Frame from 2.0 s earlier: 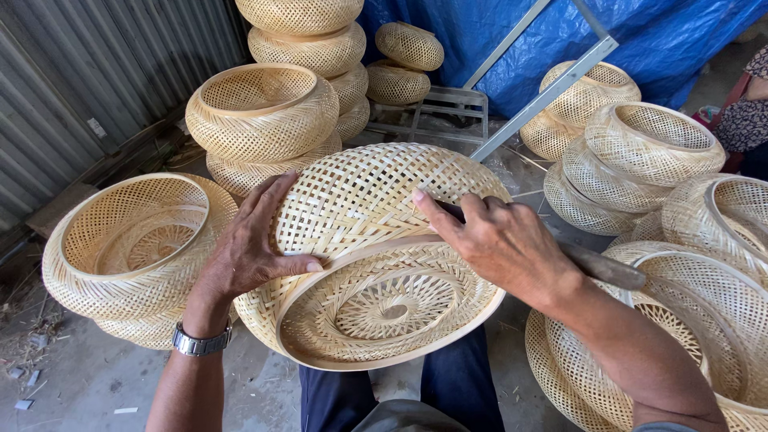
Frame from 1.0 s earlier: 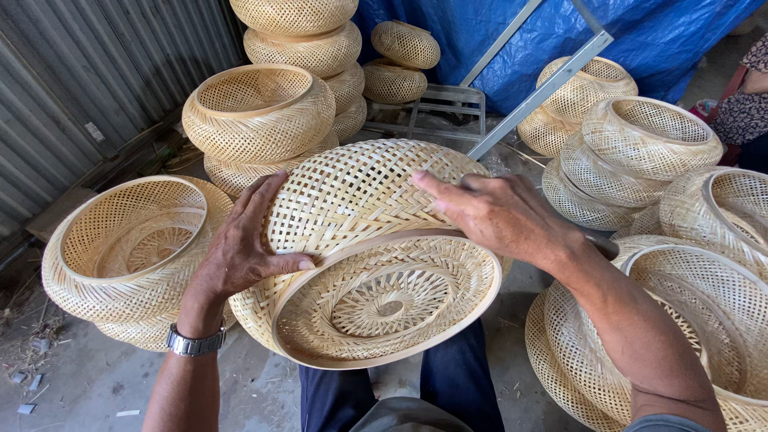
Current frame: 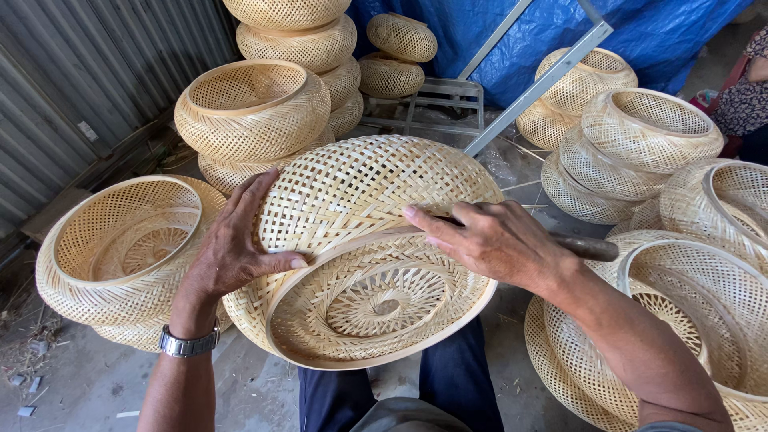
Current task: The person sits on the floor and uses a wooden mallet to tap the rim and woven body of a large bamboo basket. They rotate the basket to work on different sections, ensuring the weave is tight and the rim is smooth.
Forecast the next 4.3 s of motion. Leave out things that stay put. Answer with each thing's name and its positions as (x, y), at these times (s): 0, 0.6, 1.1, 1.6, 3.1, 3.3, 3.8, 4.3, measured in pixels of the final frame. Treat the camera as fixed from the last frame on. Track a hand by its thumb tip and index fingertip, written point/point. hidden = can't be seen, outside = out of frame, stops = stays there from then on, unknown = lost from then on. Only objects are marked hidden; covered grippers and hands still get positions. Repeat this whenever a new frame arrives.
wooden-handled knife: (570, 246) (585, 227) (557, 255) (560, 210) (560, 217) (551, 217) (562, 211) (558, 207)
right hand: (430, 244)/(406, 213) (445, 247)/(409, 211) (429, 272)/(388, 255) (419, 235)/(382, 197) (420, 237)/(383, 203) (416, 240)/(382, 214) (429, 237)/(392, 197) (425, 241)/(390, 215)

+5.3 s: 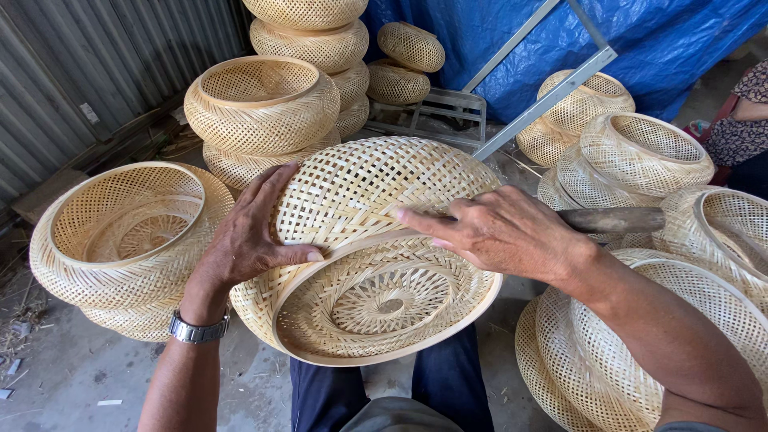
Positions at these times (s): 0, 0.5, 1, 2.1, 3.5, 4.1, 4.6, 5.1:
wooden-handled knife: (578, 221) (576, 239) (582, 227) (559, 229) (546, 202) (544, 223) (540, 188) (537, 147)
right hand: (441, 243)/(399, 211) (439, 257)/(405, 227) (441, 241)/(405, 204) (408, 252)/(370, 195) (414, 236)/(369, 214) (397, 244)/(362, 216) (422, 226)/(371, 200) (418, 206)/(364, 202)

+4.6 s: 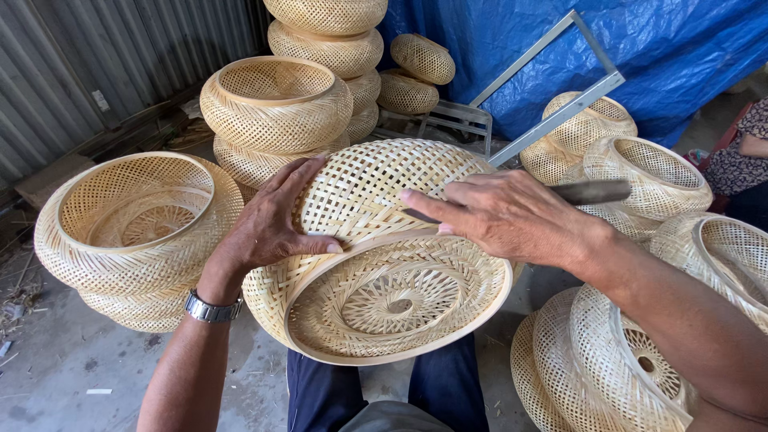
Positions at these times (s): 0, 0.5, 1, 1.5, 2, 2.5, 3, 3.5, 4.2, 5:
round woven bamboo basket: (382, 250) (383, 246) (382, 246) (381, 246) (380, 247) (381, 247) (380, 248) (383, 246) (395, 227) (394, 235)
wooden-handled knife: (566, 194) (565, 155) (559, 152) (553, 152) (550, 197) (561, 191) (565, 193) (573, 268) (558, 306) (562, 269)
left hand: (336, 261)/(322, 158) (336, 263)/(321, 158) (335, 263)/(321, 159) (335, 264)/(319, 160) (335, 263)/(318, 160) (335, 261)/(318, 160) (334, 263)/(317, 161) (327, 261)/(310, 159) (287, 264)/(251, 171) (247, 273)/(247, 232)
right hand: (444, 224)/(399, 195) (442, 204)/(389, 197) (441, 205)/(380, 202) (434, 213)/(379, 212) (417, 233)/(381, 209) (428, 246)/(381, 204) (429, 201)/(394, 182) (554, 181)/(565, 172) (556, 233)/(541, 246) (518, 198)/(519, 178)

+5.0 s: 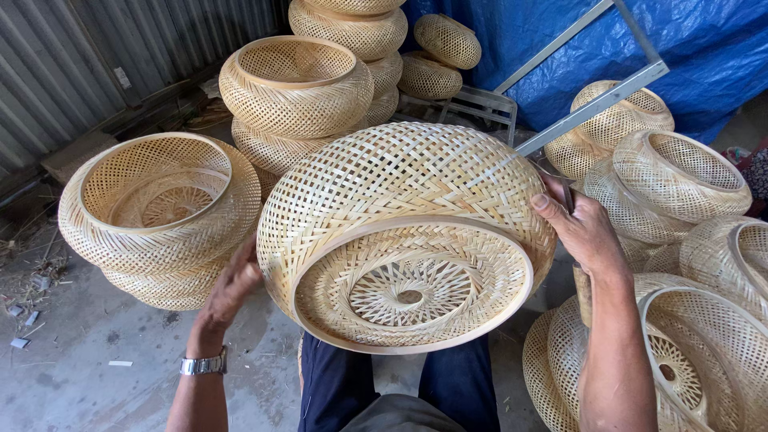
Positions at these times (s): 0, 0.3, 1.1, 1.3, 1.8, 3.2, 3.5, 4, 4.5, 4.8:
round woven bamboo basket: (406, 235) (406, 240) (414, 233) (407, 239) (420, 244) (405, 246) (419, 243) (401, 241) (392, 241) (392, 242)
wooden-handled knife: (581, 276) (582, 282) (584, 277) (583, 283) (584, 288) (566, 325) (593, 332) (602, 225) (575, 213) (572, 218)
left hand: (256, 270)/(257, 227) (243, 217)/(262, 202) (251, 229)/(271, 231) (241, 204)/(246, 184) (388, 273)/(381, 138) (330, 291)/(303, 153) (381, 261)/(373, 136) (380, 244)/(372, 129) (378, 248)/(368, 131) (378, 247)/(366, 130)
right hand: (537, 201)/(537, 179) (533, 206)/(537, 182) (543, 201)/(545, 179) (539, 206)/(540, 182) (542, 212)/(545, 186) (560, 272)/(541, 264) (571, 252)/(568, 240) (457, 239)/(436, 188) (436, 228)/(402, 189) (432, 222)/(404, 189)

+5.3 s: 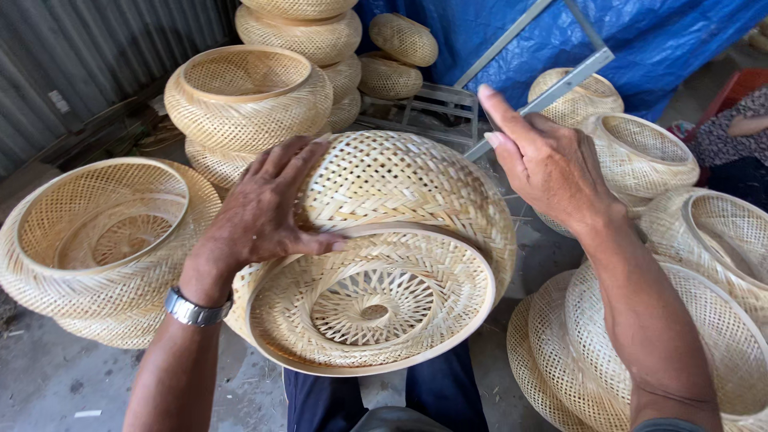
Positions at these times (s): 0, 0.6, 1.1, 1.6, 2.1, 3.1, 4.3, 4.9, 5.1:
round woven bamboo basket: (372, 250) (363, 250) (358, 251) (360, 253) (358, 253) (357, 254) (356, 252) stops
wooden-handled knife: (588, 198) (615, 272) (589, 236) (616, 255) (596, 253) (593, 261) (608, 263) (584, 270) (586, 281)
left hand: (342, 261)/(323, 143) (296, 268)/(273, 152) (294, 272)/(271, 154) (292, 272)/(267, 154) (293, 272)/(268, 154) (297, 270)/(271, 155) (297, 269)/(268, 154) (293, 266)/(263, 151) (292, 263)/(261, 151)
right hand: (490, 142)/(486, 93) (486, 245)/(476, 201) (452, 252)/(422, 221) (475, 237)/(459, 186) (466, 238)/(442, 206) (462, 239)/(441, 205) (467, 243)/(447, 193) (452, 256)/(434, 226) (454, 260)/(436, 228)

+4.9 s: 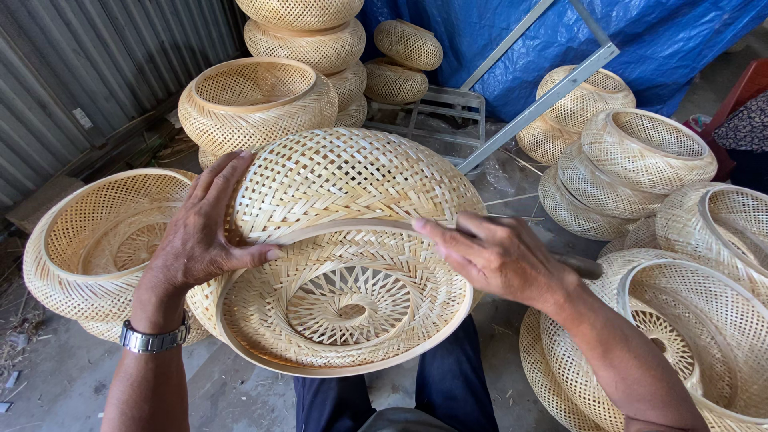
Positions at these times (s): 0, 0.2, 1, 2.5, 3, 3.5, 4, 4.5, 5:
wooden-handled knife: (566, 263) (569, 274) (572, 257) (400, 252) (401, 250) (452, 323) (421, 249) (399, 234) (407, 235)
left hand: (281, 267)/(249, 157) (280, 264)/(248, 157) (287, 269)/(255, 159) (295, 242)/(248, 150) (294, 242)/(245, 150) (284, 243)/(234, 151) (278, 244)/(230, 152) stops
right hand: (439, 254)/(417, 224) (441, 257)/(418, 226) (431, 241)/(412, 190) (382, 251)/(403, 206) (389, 246)/(398, 210) (454, 256)/(463, 226) (412, 257)/(423, 215) (390, 245)/(395, 205) (399, 239)/(402, 204)

